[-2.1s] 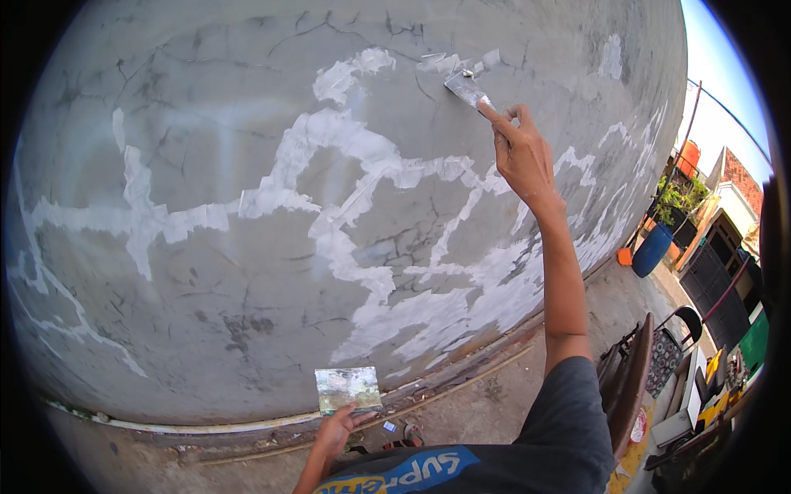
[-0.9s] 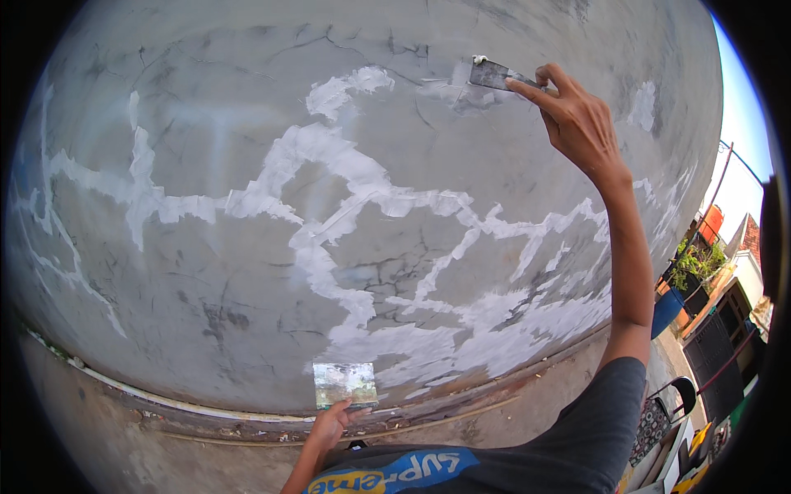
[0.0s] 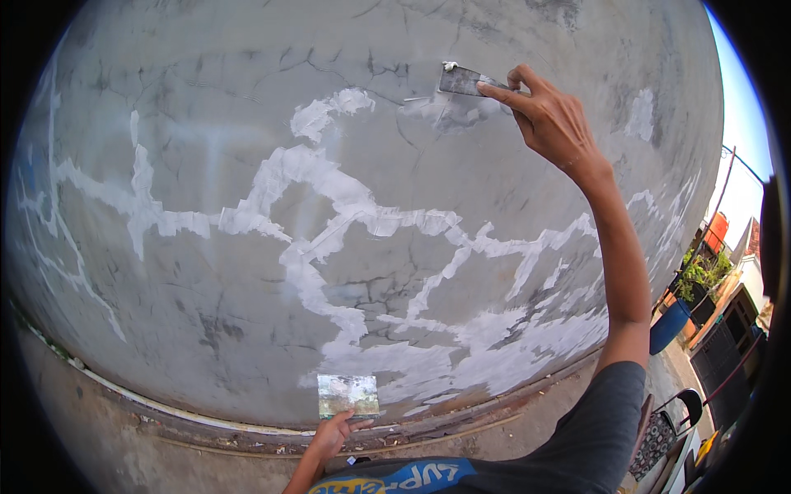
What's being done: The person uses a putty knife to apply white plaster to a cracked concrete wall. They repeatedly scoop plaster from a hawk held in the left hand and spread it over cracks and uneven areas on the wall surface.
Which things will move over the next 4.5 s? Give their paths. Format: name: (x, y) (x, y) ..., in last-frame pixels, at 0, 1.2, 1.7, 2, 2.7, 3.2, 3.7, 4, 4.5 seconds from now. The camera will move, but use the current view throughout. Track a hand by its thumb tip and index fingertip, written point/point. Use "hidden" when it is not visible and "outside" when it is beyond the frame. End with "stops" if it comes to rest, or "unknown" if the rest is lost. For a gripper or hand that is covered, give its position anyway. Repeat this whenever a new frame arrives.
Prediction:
narrow putty knife with wooden handle: (475, 84) (472, 76) (487, 77) (466, 136) (472, 121) (485, 116) (484, 95) (501, 84) (503, 84)
right hand: (523, 104)/(488, 91) (509, 107)/(483, 83) (514, 117)/(492, 88) (494, 173)/(474, 143) (491, 162)/(475, 131) (513, 147)/(498, 110) (526, 105)/(496, 83) (537, 98)/(511, 76) (541, 92)/(511, 72)

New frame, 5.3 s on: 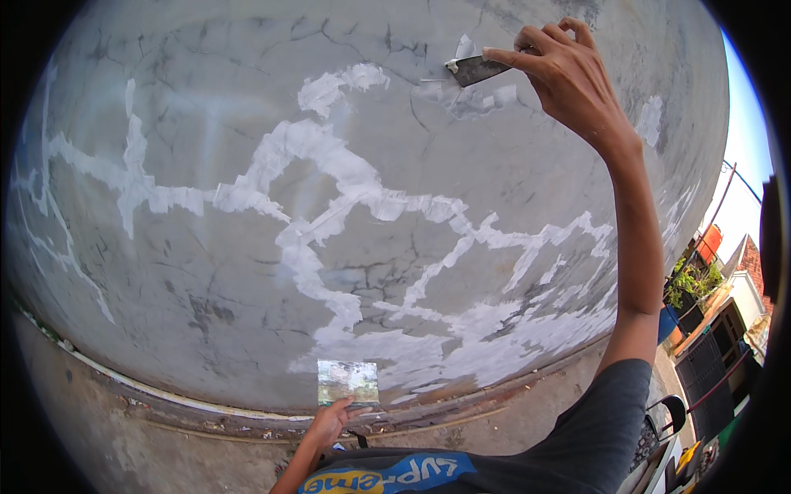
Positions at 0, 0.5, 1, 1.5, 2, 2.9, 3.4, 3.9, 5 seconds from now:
narrow putty knife with wooden handle: (486, 67) (499, 44) (498, 46) (518, 40) (520, 52) (502, 88) (439, 98) (401, 127) (409, 139)
wide metal plaster hawk plate with green edge: (347, 383) (344, 380) (344, 381) (333, 379) (334, 380) (316, 386) (295, 394) (283, 393) (289, 397)
left hand: (348, 398)/(357, 397) (346, 396)/(354, 394) (344, 396)/(353, 394) (334, 393)/(346, 392) (338, 396)/(346, 391) (318, 402)/(328, 401) (292, 411)/(302, 410) (280, 406)/(295, 410) (285, 412)/(299, 411)
right hand: (534, 55)/(497, 50) (544, 40)/(514, 27) (528, 71)/(513, 42) (555, 65)/(530, 36) (556, 78)/(531, 51) (541, 115)/(521, 86) (440, 158)/(441, 109) (395, 184)/(402, 138) (404, 187)/(408, 149)

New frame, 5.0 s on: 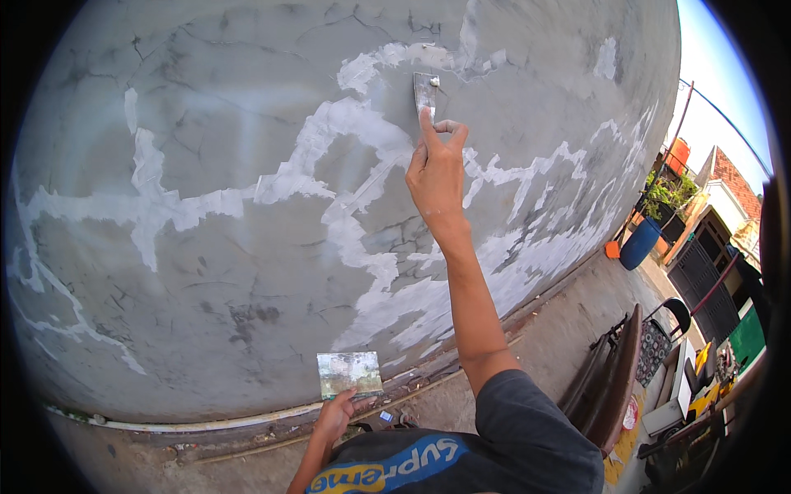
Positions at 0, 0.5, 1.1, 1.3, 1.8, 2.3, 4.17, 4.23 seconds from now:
narrow putty knife with wooden handle: (425, 104) (435, 88) (458, 89) (451, 72) (424, 79) (425, 86) (385, 300) (384, 312)
wide metal plaster hawk plate with green edge: (350, 374) (355, 372) (347, 373) (347, 373) (337, 378) stops
left hand: (352, 389)/(362, 385) (358, 387)/(369, 383) (350, 387)/(361, 383) (350, 385)/(360, 383) (341, 393)/(351, 390) (336, 395)/(347, 392) (344, 409)/(346, 402) (341, 402)/(339, 390)
right hand: (429, 145)/(425, 112) (446, 126)/(437, 98) (469, 130)/(462, 96) (453, 114)/(452, 81) (430, 122)/(426, 90) (432, 130)/(426, 94) (403, 308)/(389, 285) (405, 330)/(390, 310)

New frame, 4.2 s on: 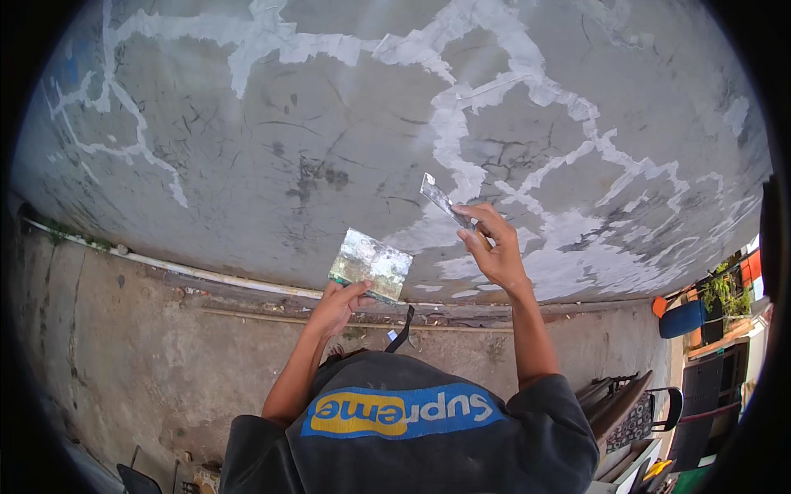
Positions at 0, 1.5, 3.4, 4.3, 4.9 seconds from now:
narrow putty knife with wooden handle: (450, 207) (453, 297) (413, 252) (296, 248) (292, 234)
wide metal plaster hawk plate with green edge: (371, 266) (412, 312) (319, 288) (281, 263) (257, 268)
left hand: (364, 287)/(367, 275) (398, 298)/(407, 275) (308, 271)/(313, 255) (272, 248)/(283, 246) (243, 257)/(253, 247)
right hand: (461, 235)/(456, 208) (469, 297)/(466, 321) (441, 252)/(427, 245) (311, 233)/(310, 231) (309, 226)/(298, 232)

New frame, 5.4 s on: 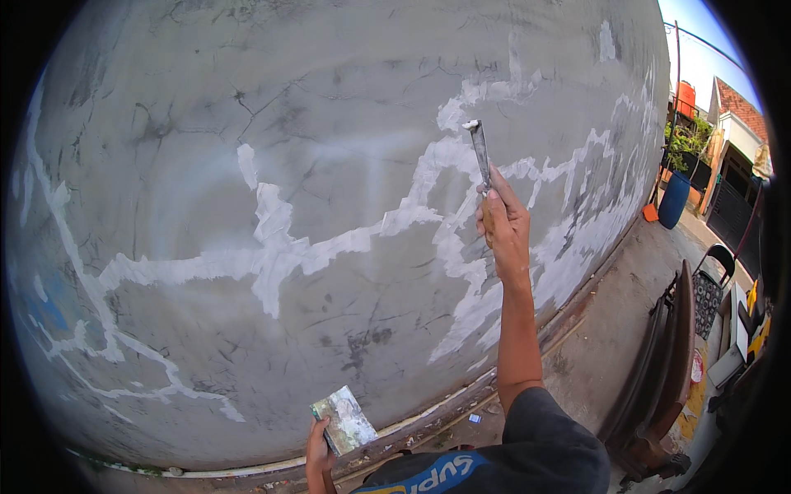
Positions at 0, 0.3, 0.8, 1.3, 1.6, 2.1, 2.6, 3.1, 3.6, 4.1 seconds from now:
narrow putty knife with wooden handle: (482, 161) (488, 101) (464, 94) (491, 87) (470, 88) (454, 83) (461, 85) (438, 94) (461, 73) (458, 101)
wide metal plaster hawk plate with green edge: (344, 420) (352, 424) (355, 423) (356, 417) (363, 420) (369, 419) (374, 425) (377, 422) (379, 421) (390, 417)
left hand: (324, 419)/(328, 408) (335, 420)/(339, 409) (337, 418)/(342, 408) (339, 411)/(345, 401) (345, 414)/(351, 404) (353, 411)/(358, 400) (356, 417)/(362, 407) (361, 414)/(365, 403) (364, 414)/(368, 403) (374, 409)/(378, 398)
right hand: (492, 193)/(486, 166) (492, 141)/(493, 111) (458, 135)/(467, 106) (503, 109)/(499, 89) (487, 109)/(481, 96) (460, 115)/(460, 96) (477, 111)/(471, 95) (437, 130)/(441, 107) (490, 92)/(479, 83) (489, 125)/(472, 113)

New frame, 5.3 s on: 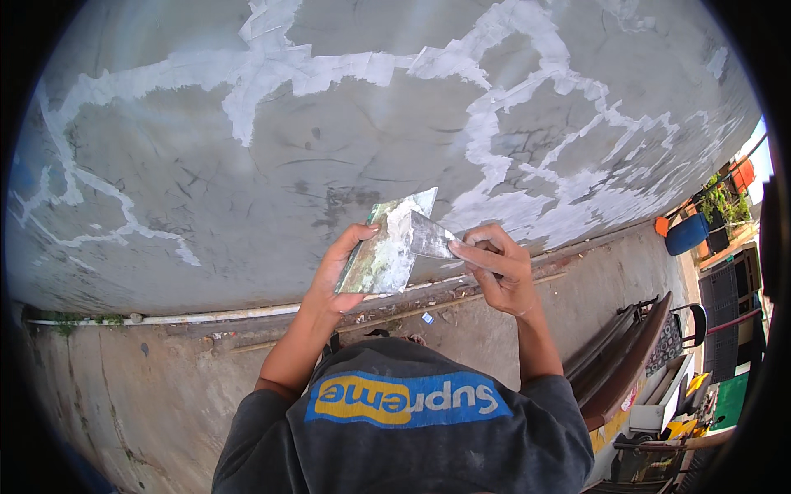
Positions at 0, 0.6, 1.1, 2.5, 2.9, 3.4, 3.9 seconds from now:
narrow putty knife with wooden handle: (441, 242) (532, 240) (598, 45) outside outside outside outside
wide metal plaster hawk plate with green edge: (384, 245) (432, 251) (379, 286) (394, 282) (401, 281) stops
left hand: (368, 226)/(394, 219) (411, 238)/(416, 215) (359, 284)/(358, 263) (376, 279)/(377, 263) (380, 279)/(383, 262) stops
right hand: (473, 265)/(451, 247) (548, 249)/(539, 233) (618, 64)/(620, 65) outside outside unknown

